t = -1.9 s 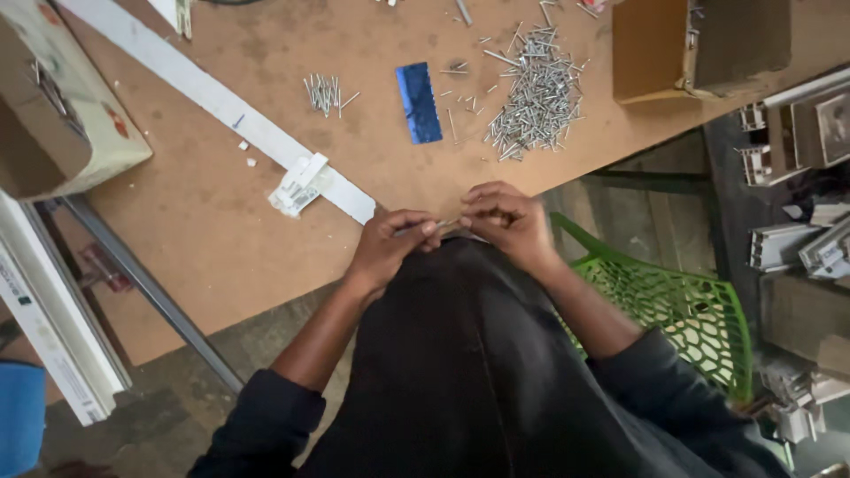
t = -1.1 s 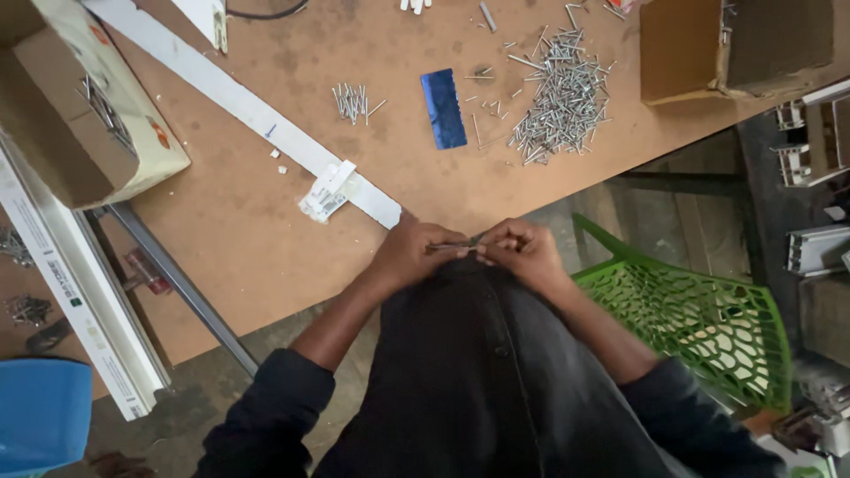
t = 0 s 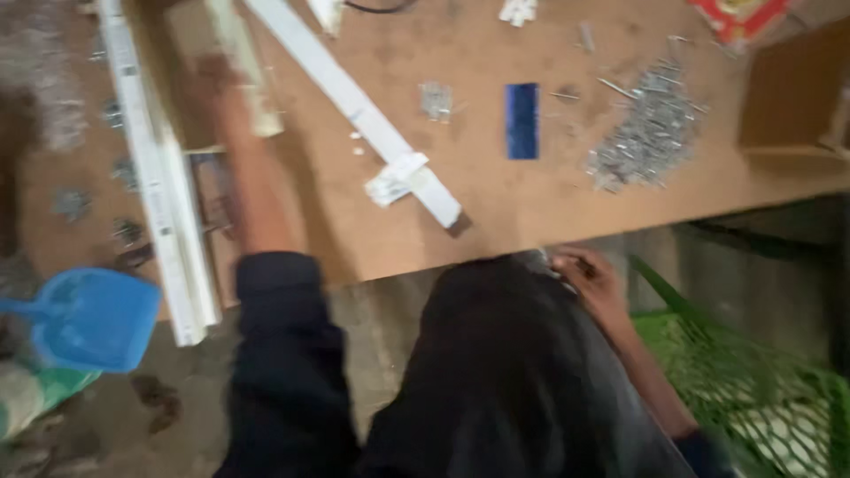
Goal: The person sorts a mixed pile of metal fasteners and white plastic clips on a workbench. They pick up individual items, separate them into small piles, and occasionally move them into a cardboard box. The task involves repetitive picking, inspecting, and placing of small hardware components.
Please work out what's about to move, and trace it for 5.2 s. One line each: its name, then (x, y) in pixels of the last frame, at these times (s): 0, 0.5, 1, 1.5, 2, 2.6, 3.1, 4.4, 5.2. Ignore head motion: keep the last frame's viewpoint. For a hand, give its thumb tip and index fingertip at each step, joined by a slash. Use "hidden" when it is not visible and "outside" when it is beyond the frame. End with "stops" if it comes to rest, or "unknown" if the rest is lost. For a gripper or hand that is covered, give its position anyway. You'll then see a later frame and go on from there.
right hand: (561, 264)/(558, 253) (586, 242)/(583, 235) (670, 121)/(675, 114) (668, 115)/(668, 114) (669, 107)/(674, 102) (690, 89)/(700, 83) (696, 58)/(691, 70) (665, 47)/(668, 49) (665, 75)/(674, 83)

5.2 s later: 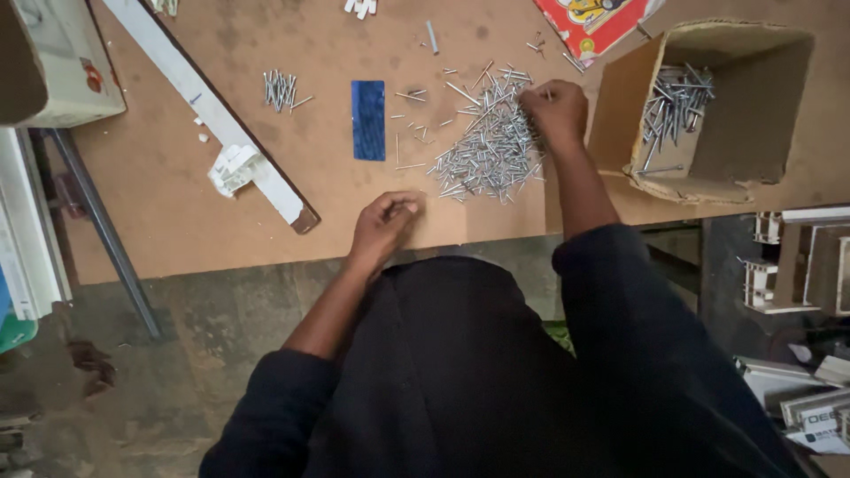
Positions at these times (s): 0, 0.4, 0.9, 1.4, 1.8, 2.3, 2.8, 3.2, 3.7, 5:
second bunch of long screws: hidden hidden hidden hidden hidden (501, 152) (452, 202) (452, 216) hidden hidden
green plastic chair: (560, 333) (560, 333) (560, 333) (560, 333) (560, 333) (560, 333) (560, 333) (560, 333) (560, 333) (580, 420)
left hand: (414, 208)/(416, 201) (398, 226)/(401, 217) (397, 226)/(399, 217) (389, 233)/(392, 226) (400, 240)/(403, 230) (409, 230)/(416, 223) (411, 180)/(441, 170) (444, 251)/(445, 190) (391, 241)/(396, 213) (417, 270)/(416, 251)
right hand: (517, 85)/(530, 93) (518, 93)/(535, 98) (521, 89)/(533, 101) (495, 98)/(505, 95) (493, 103)/(498, 95) (522, 120)/(488, 123) (503, 172)/(445, 171) (496, 191)/(449, 188) (513, 163)/(506, 159) (644, 390)/(684, 391)

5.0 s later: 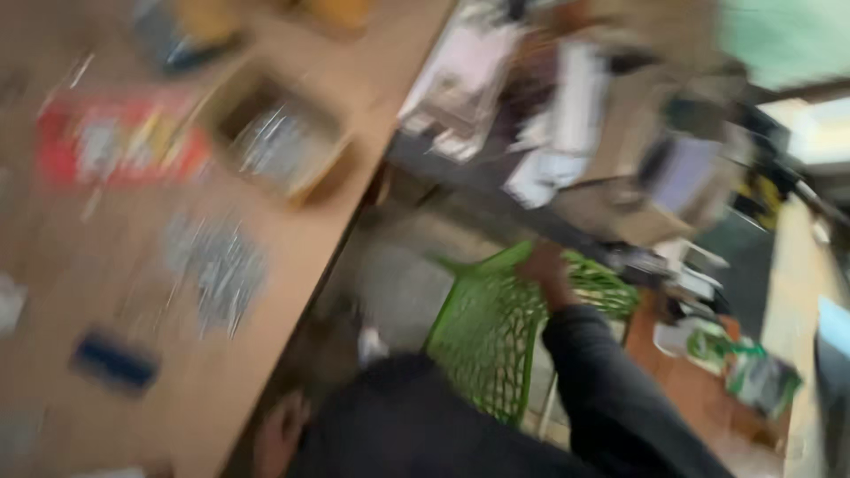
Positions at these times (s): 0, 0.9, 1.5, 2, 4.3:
green plastic chair: (498, 325) (418, 346) (426, 363) (397, 374) (352, 341)
left hand: (309, 393)/(298, 384) (408, 333)/(387, 328) (421, 329)/(404, 325) (405, 363)/(390, 355) (137, 296)/(111, 295)
right hand: (514, 259)/(527, 232) (353, 262)/(341, 261) (350, 266)/(339, 267) (343, 271)/(329, 272) (282, 258)/(265, 245)

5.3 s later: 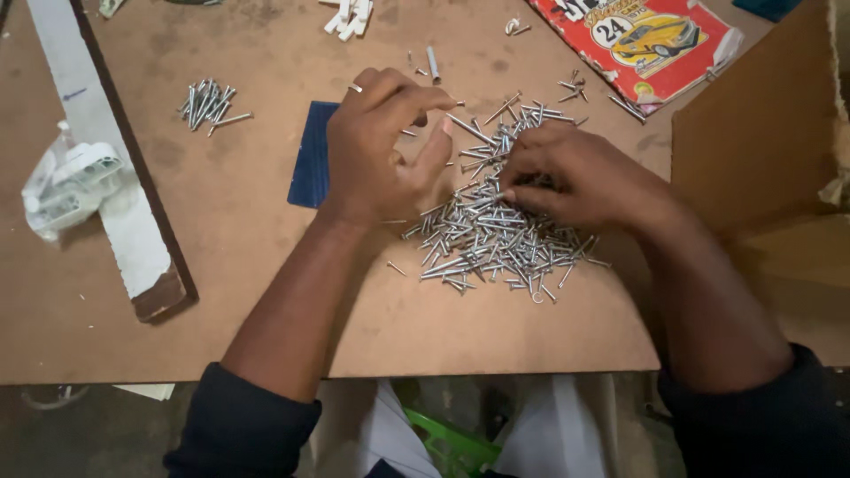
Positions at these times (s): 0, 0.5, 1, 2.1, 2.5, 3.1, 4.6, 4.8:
long silver screw: hidden (515, 143) (538, 114) (528, 122) (531, 111) (532, 111) (497, 141) (494, 142)
left hand: (443, 128)/(445, 110) (482, 186)/(476, 167) (481, 210)/(479, 195) (478, 149)/(486, 121) (470, 145)/(476, 122) (467, 152)/(473, 125) (485, 163)/(488, 139) (486, 167)/(490, 139)
right hand: (511, 199)/(507, 185) (521, 143)/(506, 111) (542, 115)/(546, 81) (531, 121)/(541, 93) (538, 114)/(556, 89) (543, 113)/(564, 90) (516, 137)/(525, 123) (511, 146)/(515, 131)

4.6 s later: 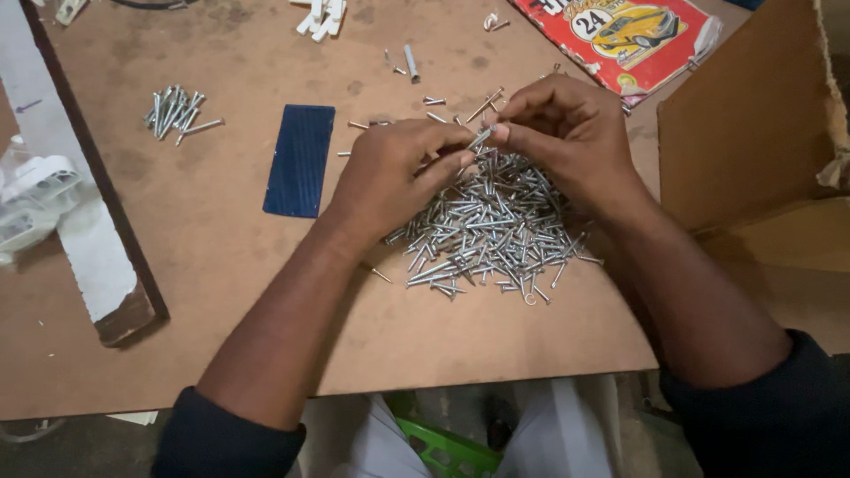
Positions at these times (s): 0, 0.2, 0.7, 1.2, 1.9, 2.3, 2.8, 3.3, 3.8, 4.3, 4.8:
long silver screw: (481, 138) (478, 139) (476, 144) (478, 142) (445, 99) (437, 93) (438, 85) (445, 85) stops
thin copper-tinted nail: (483, 105) (483, 105) (483, 105) (483, 105) (483, 105) (483, 105) (521, 77) (523, 90) (495, 57) stops
left hand: (470, 162)/(472, 137) (471, 166)/(473, 137) (470, 162)/(469, 140) (471, 162)/(467, 144) (437, 118)/(427, 103) (434, 113)/(422, 100) (434, 107)/(424, 91) (440, 110)/(432, 99) stops
right hand: (500, 134)/(509, 118) (495, 143)/(499, 127) (490, 152)/(490, 140) (494, 145)/(497, 135) (503, 148)/(501, 134) (510, 136)/(513, 129) (554, 94)/(545, 83) (545, 92)/(545, 78) (540, 108)/(528, 44) (529, 90)/(519, 67) (545, 34)/(536, 17)

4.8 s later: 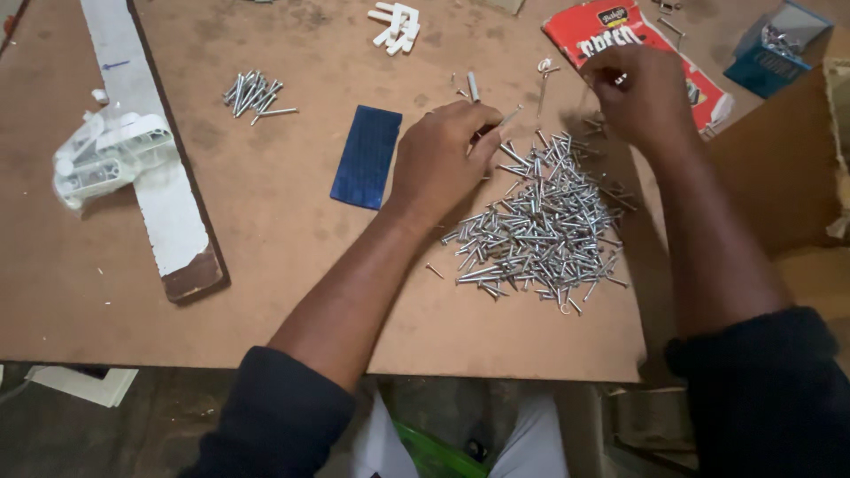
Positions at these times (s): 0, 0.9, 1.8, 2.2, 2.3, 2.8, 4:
thin metal nail: (586, 93) (551, 94) stops
right hand: (588, 84)/(583, 68) (540, 136)/(554, 126) (557, 99)/(559, 103) (572, 70)/(573, 73) (571, 71)/(572, 71) (567, 103)/(574, 102) (579, 197)/(576, 183)

